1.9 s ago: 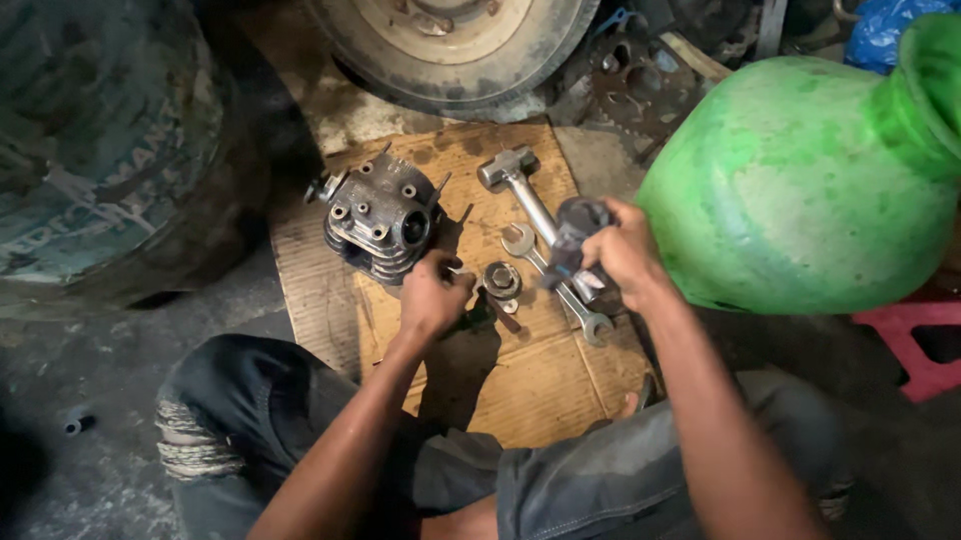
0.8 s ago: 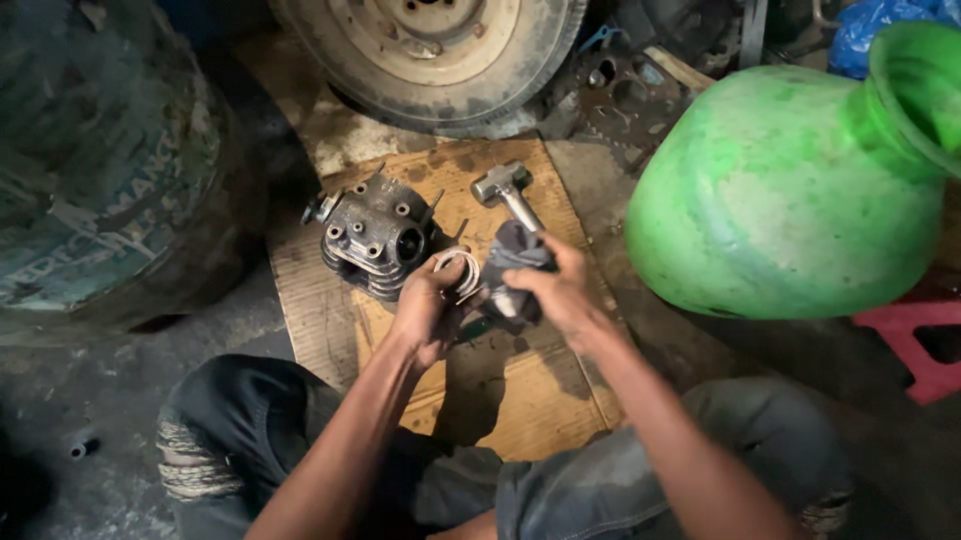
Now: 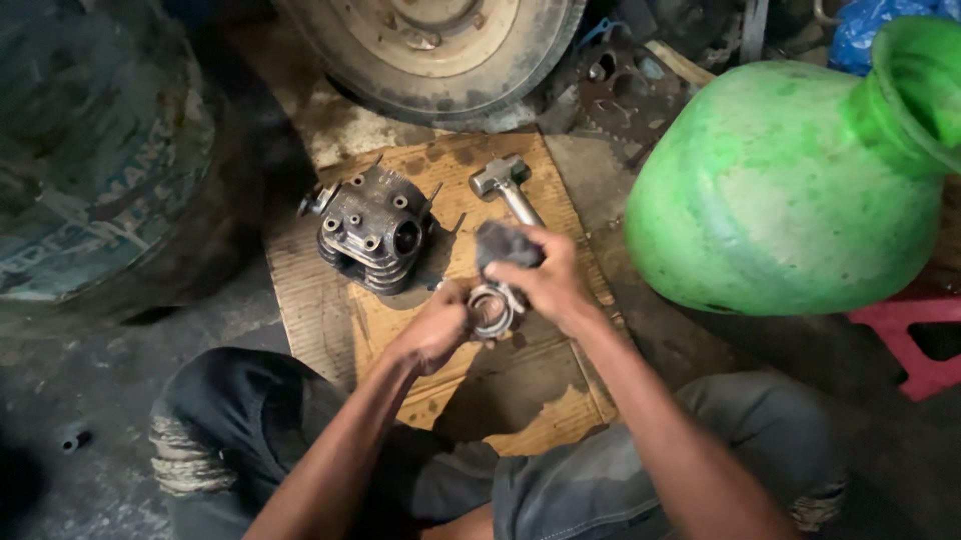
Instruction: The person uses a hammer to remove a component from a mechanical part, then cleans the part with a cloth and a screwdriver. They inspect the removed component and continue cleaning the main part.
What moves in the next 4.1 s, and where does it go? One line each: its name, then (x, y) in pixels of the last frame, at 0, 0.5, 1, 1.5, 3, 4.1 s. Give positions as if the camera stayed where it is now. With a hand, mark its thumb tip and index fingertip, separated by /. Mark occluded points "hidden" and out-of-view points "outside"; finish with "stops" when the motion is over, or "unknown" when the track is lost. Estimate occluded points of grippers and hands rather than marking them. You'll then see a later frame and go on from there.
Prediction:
dark grey cloth rag: (508, 252) (510, 262) (504, 261) (513, 264) (514, 256) (498, 270)
round metal cap with hex head: (488, 309) (467, 283) (484, 312) (467, 281) (482, 296) (492, 320)
left hand: (498, 306)/(506, 299) (480, 274)/(480, 277) (494, 312)/(486, 289) (483, 284)/(472, 273) (489, 296)/(495, 289) (499, 321)/(491, 317)
right hand: (494, 271)/(504, 235) (495, 280)/(496, 252) (498, 290)/(496, 259) (495, 280)/(498, 258) (498, 273)/(495, 251) (490, 300)/(484, 272)

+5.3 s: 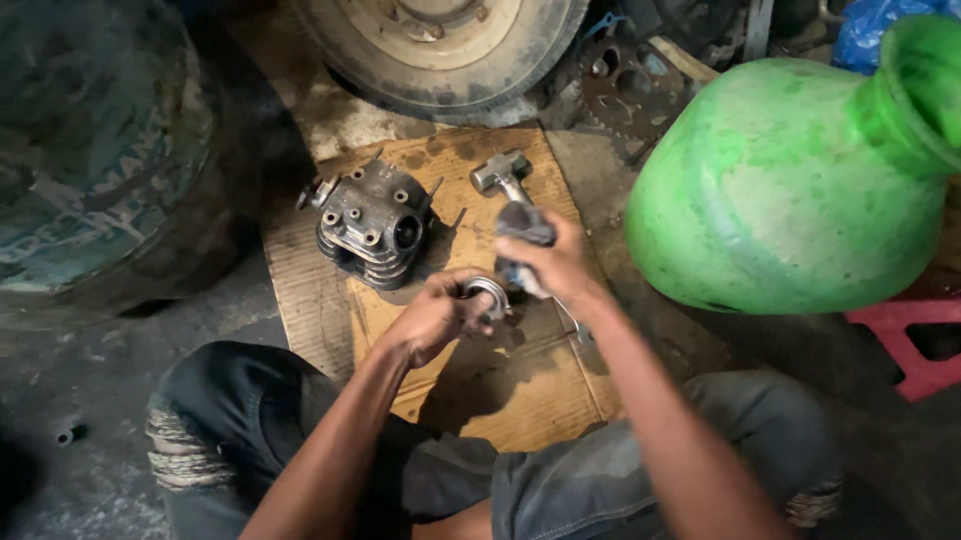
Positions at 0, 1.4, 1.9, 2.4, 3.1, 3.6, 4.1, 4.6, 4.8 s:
dark grey cloth rag: (522, 240) (488, 263) (454, 286) (522, 248) (527, 252) (496, 266) (406, 237) (449, 209) (418, 230)
round metal cap with hex head: (482, 299) (463, 280) (455, 284) (446, 288) hidden hidden hidden hidden hidden
left hand: (494, 305)/(501, 290) (442, 245)/(485, 243) (430, 235)/(490, 232) (379, 232)/(480, 250) (484, 266)/(505, 297) (405, 201)/(402, 216) (368, 181)/(323, 182) (362, 185)/(324, 185) (360, 181)/(326, 185)
right hand: (502, 246)/(509, 226) (476, 250)/(482, 241) (439, 301)/(460, 259) (509, 245)/(514, 223) (511, 222)/(527, 219) (495, 228)/(497, 228) (393, 240)/(397, 224) (450, 226)/(427, 203) (417, 237)/(419, 204)

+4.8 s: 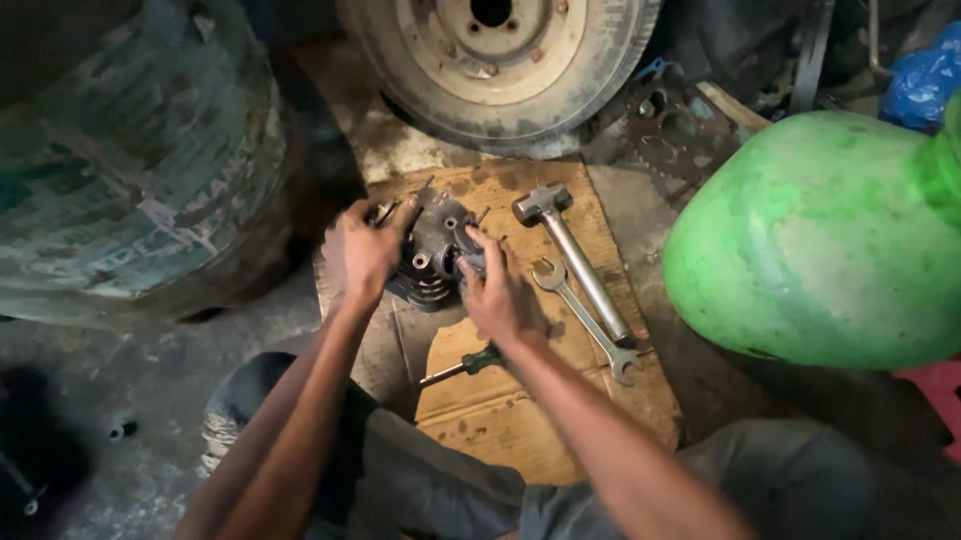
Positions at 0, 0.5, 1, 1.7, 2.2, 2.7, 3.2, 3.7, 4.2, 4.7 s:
dark grey cloth rag: (470, 255) (500, 299) (460, 313) (642, 401) (632, 375) stops
round metal cap with hex head: hidden hidden hidden (472, 307) (476, 306) (483, 318) (480, 317) (479, 323) (484, 330) (493, 321)
small brown sandpaper strip: (531, 343) (531, 343) (531, 343) (531, 343) (526, 326) (532, 304) (499, 308) (490, 314) (487, 328) (492, 319)
left hand: (413, 202)/(379, 203) (409, 199)/(379, 196) (410, 195)/(383, 195) (483, 275)/(479, 285) (467, 262)/(491, 285) (469, 271)/(492, 293) (468, 288)/(490, 293) (468, 291)/(482, 295) (485, 292)/(495, 304) (491, 283)/(497, 295)
right hand: (462, 260)/(468, 228) (481, 289)/(476, 262) (459, 283)/(462, 258) (627, 382)/(609, 366) (524, 334)/(530, 316) (540, 316)/(536, 305) (507, 327)/(509, 303) (501, 321)/(501, 314) (493, 331)/(500, 324) (501, 325)/(505, 319)

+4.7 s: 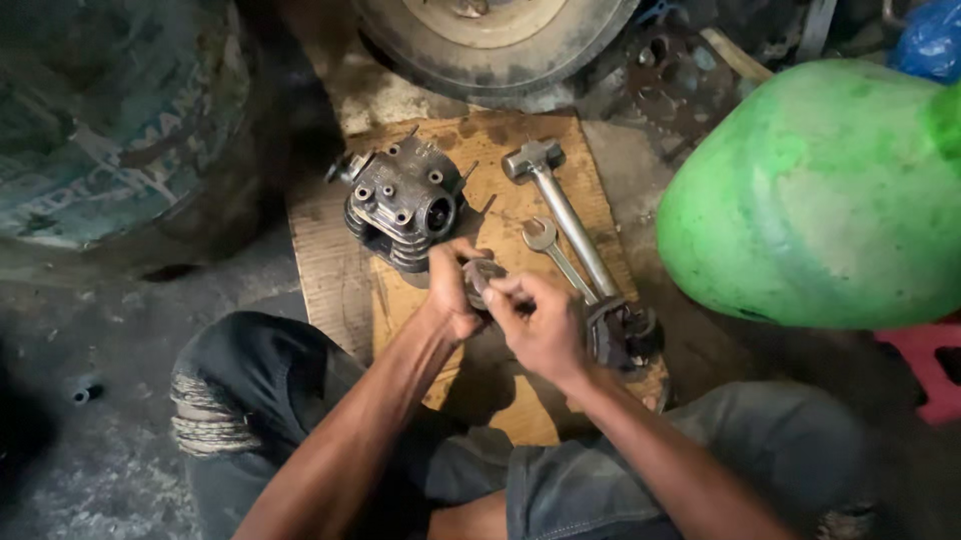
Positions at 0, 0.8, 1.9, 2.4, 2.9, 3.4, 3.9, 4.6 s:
small brown sandpaper strip: (479, 278) (473, 268) (480, 269) (508, 252) (535, 236) (487, 318) (478, 312) (486, 289)
left hand: (478, 244)/(484, 256) (483, 253)/(489, 267) (483, 248)/(489, 263) (477, 247)/(481, 265) (461, 236)/(471, 247) (457, 253)/(459, 261) (464, 254)/(465, 261) (479, 267)/(482, 273)
right hand: (489, 285)/(493, 279) (489, 289)/(491, 289) (513, 281)/(489, 282) (520, 287)/(488, 283) (547, 254)/(544, 242) (482, 286)/(480, 271) (490, 276)/(492, 270) (503, 282)/(485, 283)

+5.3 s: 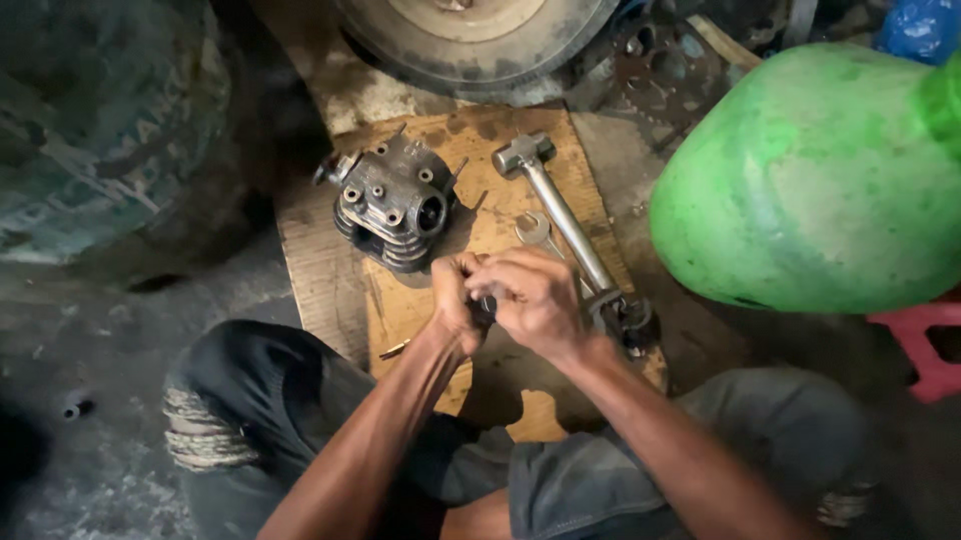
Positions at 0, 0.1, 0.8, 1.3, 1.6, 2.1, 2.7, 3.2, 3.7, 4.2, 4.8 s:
round metal cap with hex head: (483, 303) (482, 293) (486, 302) (487, 303) (489, 308) (478, 294) (490, 273) (485, 280) (497, 281) (494, 287) (487, 295)
small brown sandpaper strip: (490, 274) (492, 273) hidden hidden hidden (554, 239) (520, 248) hidden hidden hidden hidden
left hand: (472, 259)/(470, 264) (475, 260)/(474, 267) (479, 259)/(487, 267) (481, 262)/(499, 271) (482, 260)/(504, 271) (477, 259)/(483, 271) (484, 243)/(511, 258) (484, 254)/(508, 256) stops
right hand: (508, 268)/(485, 272) (507, 269)/(485, 269) (506, 271)/(484, 270) (499, 277)/(488, 277) (500, 284)/(487, 282) (555, 236)/(542, 231) (533, 245)/(524, 237) (502, 248)/(483, 254) (515, 260)/(485, 263) (511, 258)/(499, 255) (499, 262)/(489, 267)

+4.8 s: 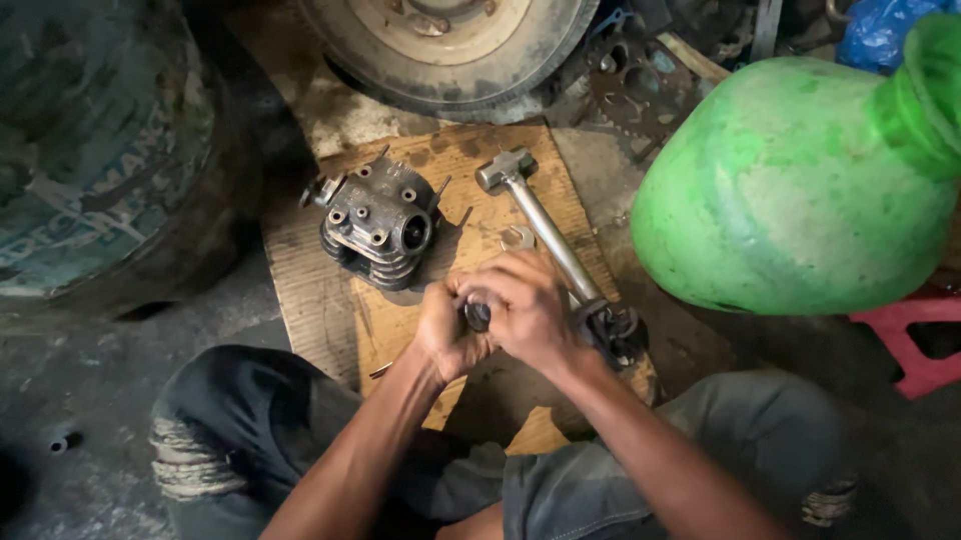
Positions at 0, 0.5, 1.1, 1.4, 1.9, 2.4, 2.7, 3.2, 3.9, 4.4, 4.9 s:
round metal cap with hex head: (476, 312) (488, 300) (487, 301) (487, 301) (482, 291) (477, 300) (484, 295) (489, 295) (487, 319) (484, 323) (493, 308)
small brown sandpaper strip: hidden hidden hidden hidden (553, 246) (493, 281) (496, 272) (505, 275) hidden hidden hidden
left hand: (473, 273)/(496, 279) (479, 278)/(506, 280) (484, 275)/(509, 276) (482, 269)/(502, 274) (461, 265)/(491, 271) (468, 266)/(499, 281) (473, 263)/(501, 275) (489, 278)/(504, 294) (494, 295)/(508, 310) (496, 290)/(501, 311) (493, 285)/(503, 306)
right hand: (485, 280)/(475, 285) (499, 284)/(479, 283) (506, 282)/(483, 278) (501, 281)/(476, 285) (539, 246)/(534, 233) (512, 270)/(494, 266) (511, 272)/(496, 262) (500, 276)/(479, 278) (496, 281)/(473, 292) (502, 282)/(485, 294) (513, 294)/(484, 298)

